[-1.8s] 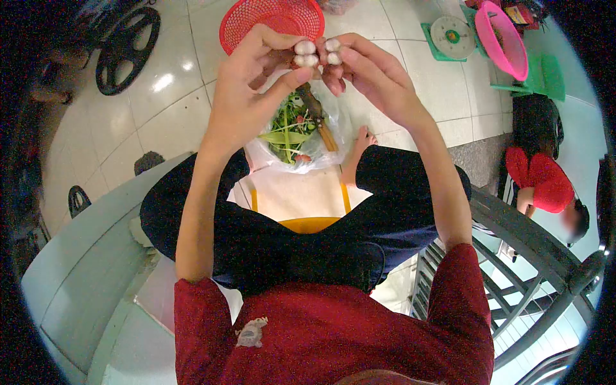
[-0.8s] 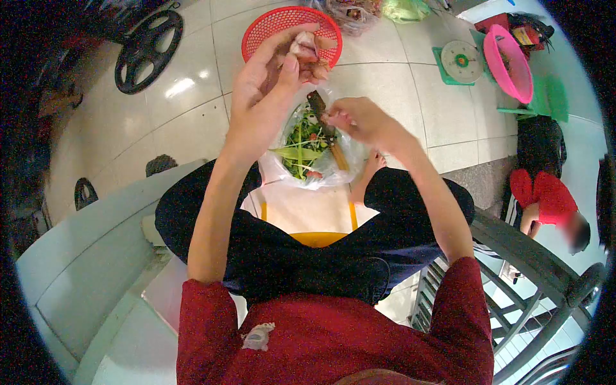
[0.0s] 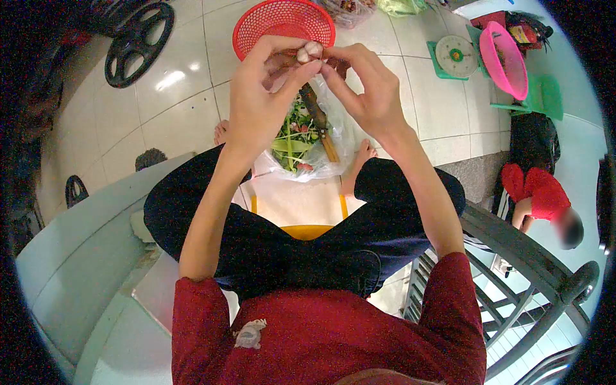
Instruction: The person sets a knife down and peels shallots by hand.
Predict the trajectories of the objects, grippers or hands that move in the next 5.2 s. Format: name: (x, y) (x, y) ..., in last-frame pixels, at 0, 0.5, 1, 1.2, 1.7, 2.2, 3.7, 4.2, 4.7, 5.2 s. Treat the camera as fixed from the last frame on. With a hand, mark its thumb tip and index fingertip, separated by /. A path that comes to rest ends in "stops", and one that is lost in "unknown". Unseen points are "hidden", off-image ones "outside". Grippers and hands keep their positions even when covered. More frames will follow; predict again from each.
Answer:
pale peeled shallot: (309, 52) (319, 59) (326, 66) (322, 67) (315, 72) (321, 81) (281, 51) (313, 62) (324, 62) (320, 66)
left hand: (315, 68)/(306, 48) (317, 68)/(321, 50) (325, 73)/(334, 56) (325, 71)/(326, 57) (311, 67)/(311, 62) (311, 66)/(309, 68) (281, 50)/(296, 42) (315, 67)/(310, 49) (325, 74)/(318, 54) (321, 76)/(312, 63)
right hand: (324, 75)/(329, 57) (333, 71)/(332, 64) (336, 75)/(331, 74) (333, 78)/(329, 77) (326, 77)/(318, 85) (326, 81)/(322, 91) (319, 117)/(322, 110) (330, 73)/(331, 60) (337, 74)/(335, 61) (337, 77)/(337, 65)

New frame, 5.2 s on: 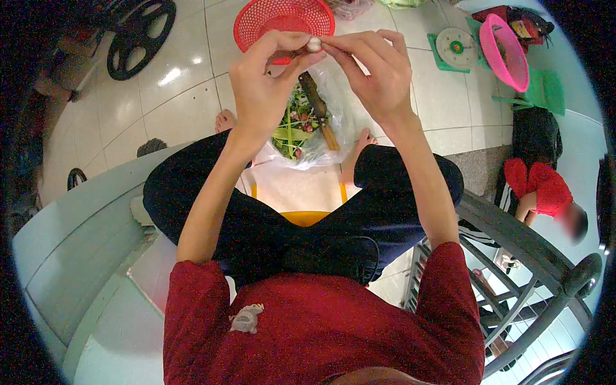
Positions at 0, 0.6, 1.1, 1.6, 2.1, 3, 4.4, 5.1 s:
left hand: (315, 54)/(306, 41) (316, 58)/(310, 45) (313, 58)/(310, 45) (320, 60)/(312, 48) (314, 49)/(316, 37) (300, 39)/(298, 28) (316, 50)/(318, 38) (316, 51)/(322, 35)

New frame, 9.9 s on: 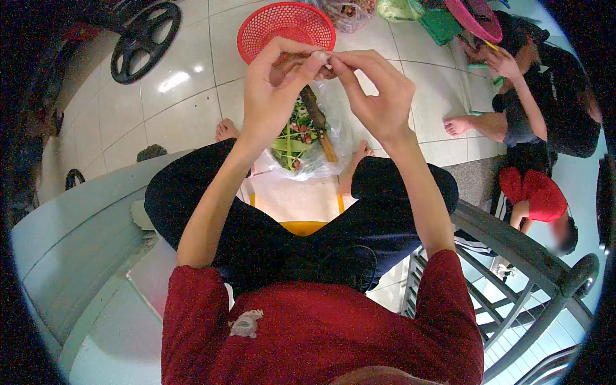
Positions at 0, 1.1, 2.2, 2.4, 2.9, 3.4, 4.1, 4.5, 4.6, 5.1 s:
left hand: (318, 61)/(315, 51) (318, 64)/(294, 32) (310, 61)/(303, 40) (314, 62)/(300, 38) (314, 71)/(309, 45) (316, 75)/(314, 55) (323, 78)/(317, 56) (321, 71)/(295, 35) (316, 72)/(298, 45) (321, 71)/(294, 39)
right hand: (335, 69)/(336, 56) (345, 59)/(344, 49) (340, 61)/(335, 55) (336, 61)/(335, 53) (329, 72)/(333, 59) (331, 71)/(334, 60) (339, 68)/(336, 60) stops

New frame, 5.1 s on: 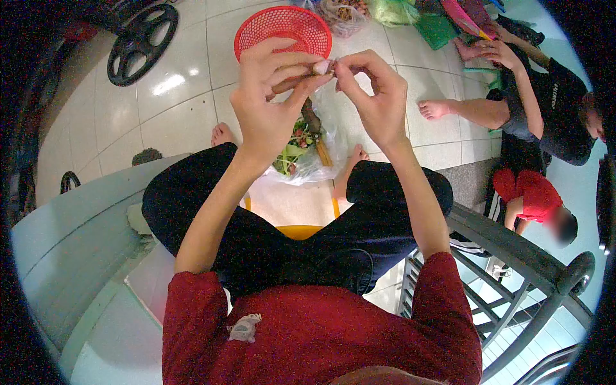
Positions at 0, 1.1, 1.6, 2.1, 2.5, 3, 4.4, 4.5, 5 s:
pale peeled shallot: (322, 67) (236, 48) (225, 60) (279, 54) hidden hidden hidden hidden hidden
left hand: (322, 78)/(296, 45) (227, 47)/(235, 46) (220, 59)/(230, 58) (279, 54)/(258, 43) (295, 107)/(289, 90) (290, 98)/(285, 78) (246, 84)/(232, 71) (243, 81)/(229, 68) (241, 81)/(230, 68)
right hand: (337, 73)/(338, 64) (316, 110)/(310, 107) (335, 89)/(329, 79) (386, 42)/(390, 34) (368, 114)/(369, 107) (327, 186)/(332, 182) (294, 139)/(298, 132) (295, 140)/(300, 134) (290, 140)/(291, 132)

